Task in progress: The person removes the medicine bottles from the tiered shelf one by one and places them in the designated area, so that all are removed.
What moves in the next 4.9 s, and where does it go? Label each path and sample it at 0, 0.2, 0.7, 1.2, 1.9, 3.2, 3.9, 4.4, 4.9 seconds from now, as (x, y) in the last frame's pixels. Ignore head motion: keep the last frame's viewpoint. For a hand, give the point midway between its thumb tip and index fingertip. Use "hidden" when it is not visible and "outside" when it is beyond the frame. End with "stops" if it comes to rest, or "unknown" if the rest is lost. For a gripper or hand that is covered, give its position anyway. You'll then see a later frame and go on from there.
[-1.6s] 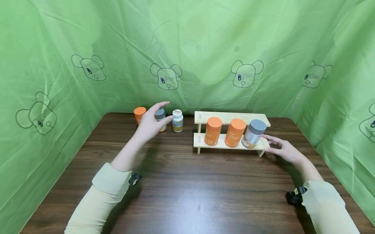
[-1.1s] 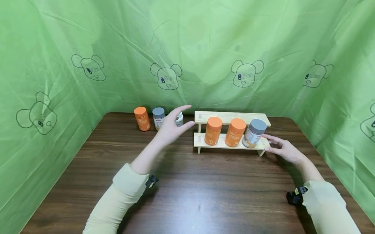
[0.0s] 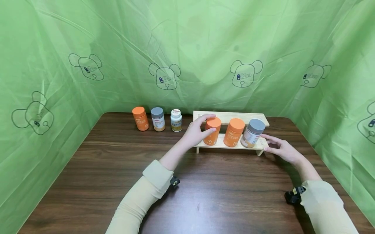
orange medicine bottle: (212, 131) (212, 131) (212, 132) (206, 131) (192, 132) (175, 133) stops
left hand: (215, 123) (216, 124) (216, 125) (210, 124) (194, 124) (176, 126) (176, 126) (178, 121) (184, 116)

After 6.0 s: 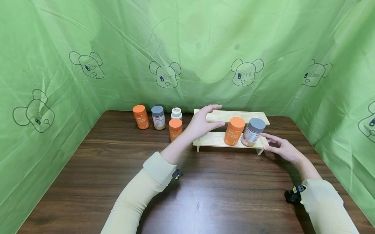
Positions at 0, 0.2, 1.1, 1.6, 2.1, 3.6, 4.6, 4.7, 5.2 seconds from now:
orange medicine bottle: (234, 131) (234, 131) (234, 131) (233, 131) (228, 128) (199, 121) (162, 124) (160, 124) (156, 128)
left hand: (223, 114) (228, 117) (238, 124) (238, 123) (233, 119) (200, 111) (160, 115) (158, 115) (153, 120)

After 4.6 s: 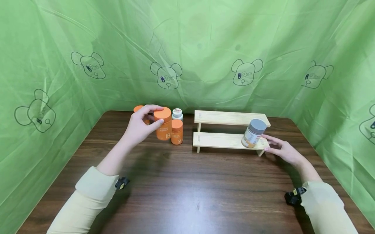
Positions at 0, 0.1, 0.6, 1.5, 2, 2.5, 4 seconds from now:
orange medicine bottle: (163, 124) (161, 124) (157, 128) (158, 132) stops
left hand: (161, 115) (159, 116) (154, 120) (155, 126) (155, 124) (159, 118) (210, 120)

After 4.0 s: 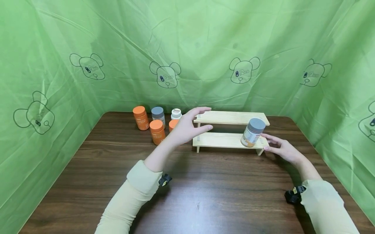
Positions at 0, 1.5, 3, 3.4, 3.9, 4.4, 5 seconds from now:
gray-capped medicine bottle: (253, 133) (253, 133) (251, 132) (247, 131) (243, 129) (235, 129) (216, 126)
left hand: (211, 117) (254, 128) (255, 126) (251, 124) (247, 121) (238, 120) (217, 118)

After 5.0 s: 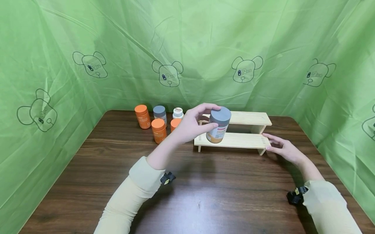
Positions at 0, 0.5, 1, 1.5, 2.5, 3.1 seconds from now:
gray-capped medicine bottle: (218, 125) (199, 123) (180, 124) (158, 125) (137, 129) (138, 130)
left hand: (219, 117) (198, 114) (176, 114) (152, 116) (131, 123) (132, 124)

